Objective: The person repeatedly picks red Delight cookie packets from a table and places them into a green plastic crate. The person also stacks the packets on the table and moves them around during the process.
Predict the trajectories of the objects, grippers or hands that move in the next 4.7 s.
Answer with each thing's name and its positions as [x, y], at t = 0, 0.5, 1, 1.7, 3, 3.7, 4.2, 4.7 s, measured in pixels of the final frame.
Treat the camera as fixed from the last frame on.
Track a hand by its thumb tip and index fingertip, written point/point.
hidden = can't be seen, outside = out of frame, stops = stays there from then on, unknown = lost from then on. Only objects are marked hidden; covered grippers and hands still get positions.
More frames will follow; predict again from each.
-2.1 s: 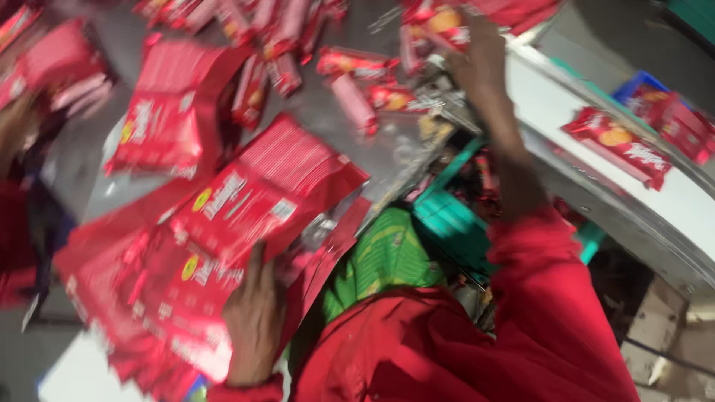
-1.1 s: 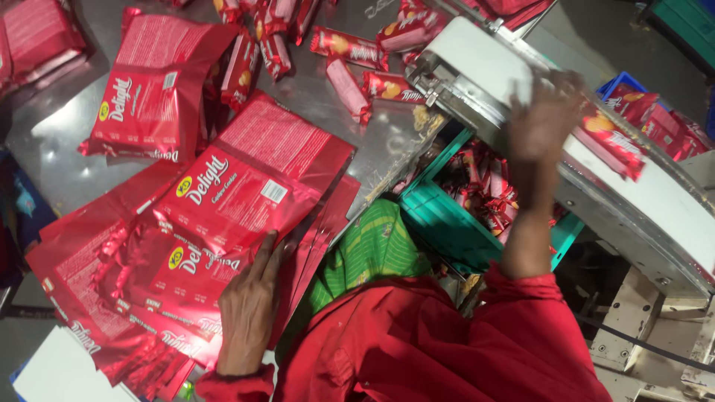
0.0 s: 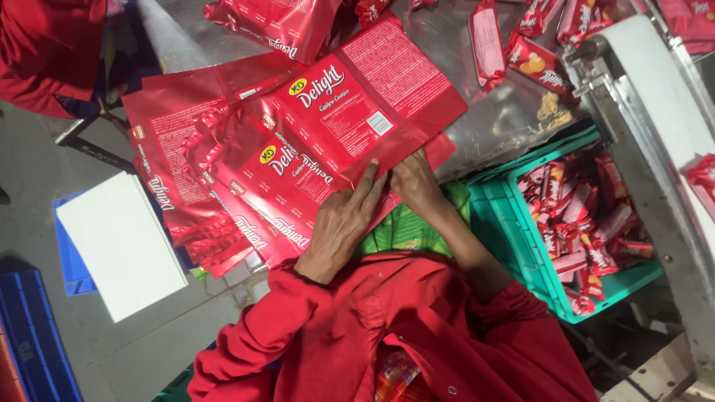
red Delight cookie pouch: [369, 100] [338, 99] outside outside stops
red Delight cookie pouch: [279, 179] [279, 179] [279, 179] [328, 142] [410, 137] [412, 147] [447, 120] [447, 138]
pair of small red cookie packets: hidden hidden hidden outside outside [472, 229] hidden hidden
left hand: [359, 208]/[379, 171] [356, 187]/[351, 155] [349, 206]/[336, 163] [303, 145]/[306, 156] [343, 200]/[354, 170] [392, 224]/[430, 187] [357, 204]/[393, 154] [344, 199]/[380, 159]
right hand: [391, 174]/[382, 158] [390, 152]/[392, 109] outside [345, 153]/[332, 130] [676, 145]/outside [477, 151]/[441, 151] [390, 125]/[402, 117] unknown

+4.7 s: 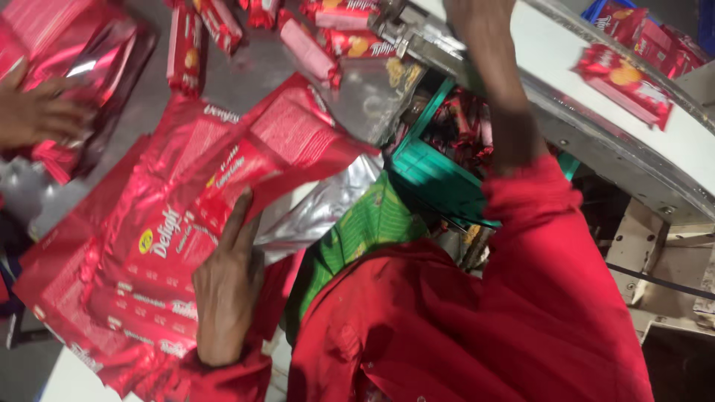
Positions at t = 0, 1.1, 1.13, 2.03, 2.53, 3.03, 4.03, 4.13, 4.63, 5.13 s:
red Delight cookie pouch: [279, 168] [283, 172] [284, 175] [236, 142] [221, 165] [226, 157] [212, 156] [214, 159] [226, 160] [216, 165]
pair of small red cookie packets: [623, 87] [347, 229] [345, 222] hidden hidden hidden hidden hidden hidden hidden
small red cookie packet: hidden hidden hidden [708, 151] [708, 151] [425, 66] hidden hidden hidden hidden
small red cookie packet: hidden hidden hidden hidden hidden hidden [567, 69] [500, 91] hidden hidden
small red cookie packet: hidden hidden hidden hidden hidden hidden hidden hidden [652, 122] [567, 81]
left hand: [249, 258]/[257, 206] [302, 256]/[307, 222] [306, 257]/[311, 225] [247, 248]/[262, 188] [207, 268]/[212, 239] [207, 271]/[206, 241] [217, 257]/[210, 216] [212, 251]/[208, 207] [210, 272]/[212, 241] [219, 275]/[203, 227]

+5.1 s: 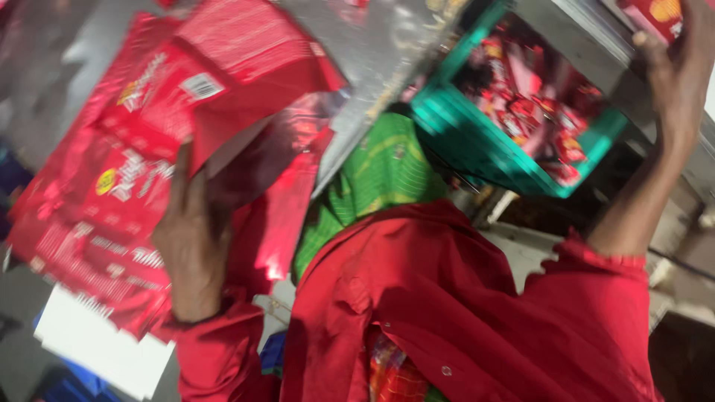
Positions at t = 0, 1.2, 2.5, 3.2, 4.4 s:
red Delight cookie pouch: [218, 89] [209, 89] [210, 80] [225, 82] [70, 49]
small red cookie packet: hidden outside [378, 109] hidden hidden
left hand: [222, 215]/[204, 162] [200, 210]/[206, 166] [221, 207]/[197, 154] [232, 200]/[233, 174] [239, 188]/[206, 171]
right hand: [628, 50]/[662, 8] [560, 7]/outside [387, 113]/[369, 80] [276, 148]/[242, 102] [149, 24]/outside

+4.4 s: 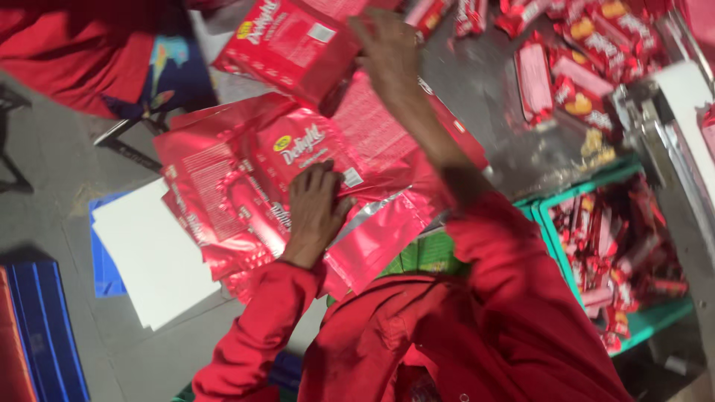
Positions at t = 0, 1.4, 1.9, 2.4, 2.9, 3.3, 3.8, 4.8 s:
red Delight cookie pouch: [341, 151] [458, 152] [442, 143] [434, 144] [407, 160] [411, 158] [467, 169] [451, 179]
pair of small red cookie packets: hidden outside outside [573, 223] [503, 247] [492, 249] hidden [414, 166]
left hand: [354, 203]/[340, 177] [376, 219]/[392, 195] [386, 210]/[403, 182] [391, 219]/[411, 175] [432, 252]/[454, 215] [405, 236]/[427, 188] [434, 242]/[451, 189] [405, 211]/[428, 151]
right hand: [365, 60]/[353, 20] [675, 142]/[702, 139] [689, 148]/outside [572, 224]/[576, 201] [511, 191]/[489, 201] [494, 211]/[470, 227] [432, 164]/[437, 148] [407, 186]/[412, 152]

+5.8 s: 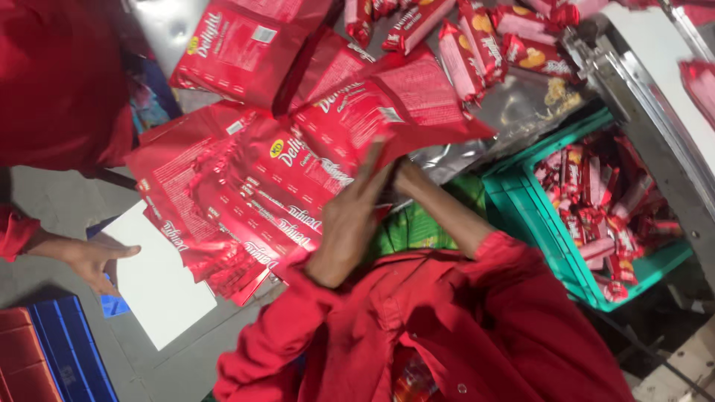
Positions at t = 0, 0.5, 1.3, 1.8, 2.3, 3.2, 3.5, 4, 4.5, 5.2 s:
red Delight cookie pouch: [385, 112] [378, 121] [362, 131] [387, 120] [385, 116] [378, 114] [378, 115] [362, 120] [375, 112] [366, 111]
pair of small red cookie packets: hidden hidden outside [610, 240] [454, 240] [363, 171] hidden hidden hidden hidden
small red cookie packet: hidden hidden hidden hidden hidden hidden hidden outside [634, 52] hidden
left hand: [366, 205]/[383, 167] [334, 219]/[349, 199] [317, 216]/[326, 195] [314, 179]/[325, 136] [342, 193]/[352, 155] [345, 198]/[352, 146] [339, 211]/[365, 163] [325, 205]/[327, 197] [318, 173]/[325, 159] [323, 198]/[346, 175]
right hand: [368, 168]/[366, 147] [401, 151]/[402, 134] [688, 86]/[710, 87] unknown

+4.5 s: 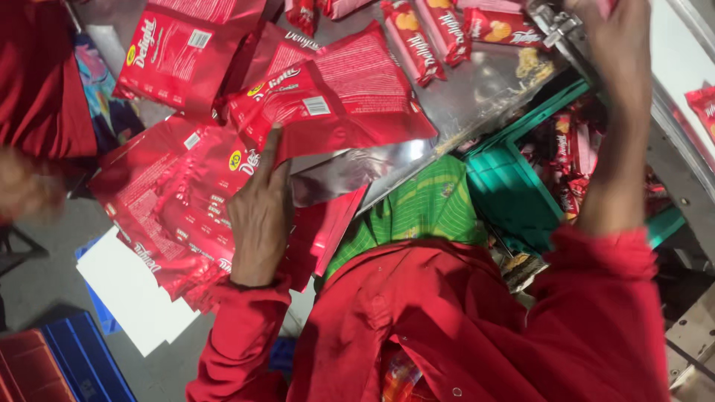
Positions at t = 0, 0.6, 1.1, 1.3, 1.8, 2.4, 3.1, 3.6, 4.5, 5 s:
red Delight cookie pouch: [330, 106] [322, 105] [326, 105] [324, 107] [325, 97] [329, 103] [333, 107] [328, 92] [330, 95] [281, 21]
small red cookie packet: hidden outside outside [495, 175] hidden hidden hidden hidden hidden hidden
small red cookie packet: hidden hidden hidden hidden outside [568, 91] hidden hidden hidden hidden
left hand: [278, 176]/[284, 160] [289, 199]/[310, 174] [306, 204]/[296, 161] [307, 201]/[297, 155] [297, 208]/[310, 176] [286, 191]/[299, 160] [299, 216]/[315, 183] [326, 199]/[319, 156] [353, 177]/[344, 144] [283, 199]/[276, 179]
right hand: [563, 19]/outside [397, 135]/[383, 113] [706, 134]/outside [483, 169]/[491, 139] [340, 181]/[336, 173] [549, 139]/[558, 119] [529, 117]/[529, 100] [475, 141]/[461, 116] [369, 138]/[364, 97] [341, 15]/outside

